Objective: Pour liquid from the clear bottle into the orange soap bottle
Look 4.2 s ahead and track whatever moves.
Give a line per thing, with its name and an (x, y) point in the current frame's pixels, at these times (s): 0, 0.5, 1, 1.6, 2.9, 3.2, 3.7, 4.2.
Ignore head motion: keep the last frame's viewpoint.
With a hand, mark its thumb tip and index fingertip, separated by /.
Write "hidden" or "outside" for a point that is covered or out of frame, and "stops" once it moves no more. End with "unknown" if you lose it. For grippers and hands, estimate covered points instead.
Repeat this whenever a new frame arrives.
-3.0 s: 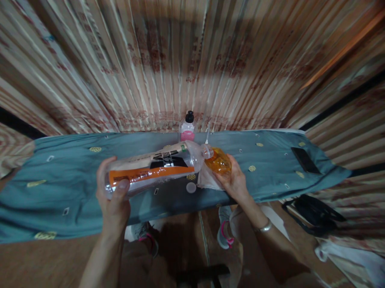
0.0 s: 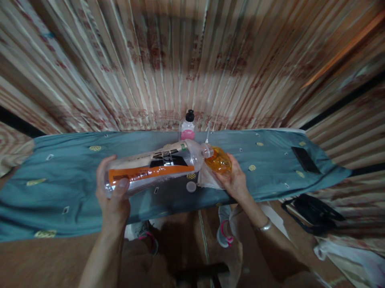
left hand: (128, 178)/(113, 159) (127, 177)/(114, 158) (126, 177)/(116, 159) (124, 171)/(117, 159) (135, 187)/(131, 165) (134, 185)/(128, 160) (127, 182)/(120, 158) unknown

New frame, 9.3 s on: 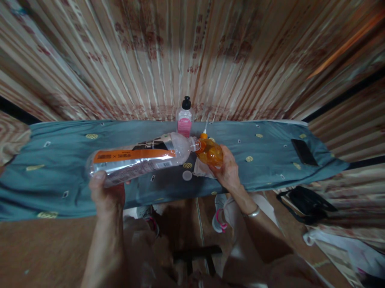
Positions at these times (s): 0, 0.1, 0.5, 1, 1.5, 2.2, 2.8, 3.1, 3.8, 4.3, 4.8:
large clear bottle with orange label: (141, 158) (142, 158) (142, 158) (141, 159) (141, 159) (143, 158) (152, 155) (157, 152) (169, 147) (176, 146) (174, 148)
orange soap bottle: (211, 154) (211, 154) (211, 154) (210, 154) (210, 154) (211, 154) (215, 152) (216, 149) (221, 145) stops
left hand: (104, 170)/(101, 151) (104, 170)/(101, 151) (104, 170)/(101, 150) (104, 170)/(105, 153) (103, 170)/(104, 152) (104, 170)/(106, 151) (117, 166)/(116, 150) (125, 162)/(123, 146) (140, 155)/(142, 149) (150, 152)/(150, 145) (147, 153)/(149, 153)
right hand: (209, 162)/(218, 145) (209, 162)/(219, 145) (209, 162)/(219, 145) (209, 162)/(219, 145) (209, 162)/(219, 145) (209, 162)/(219, 145) (210, 161)/(222, 143) (211, 160)/(224, 143) (213, 156)/(228, 139) (214, 160)/(229, 140) (214, 160)/(228, 143)

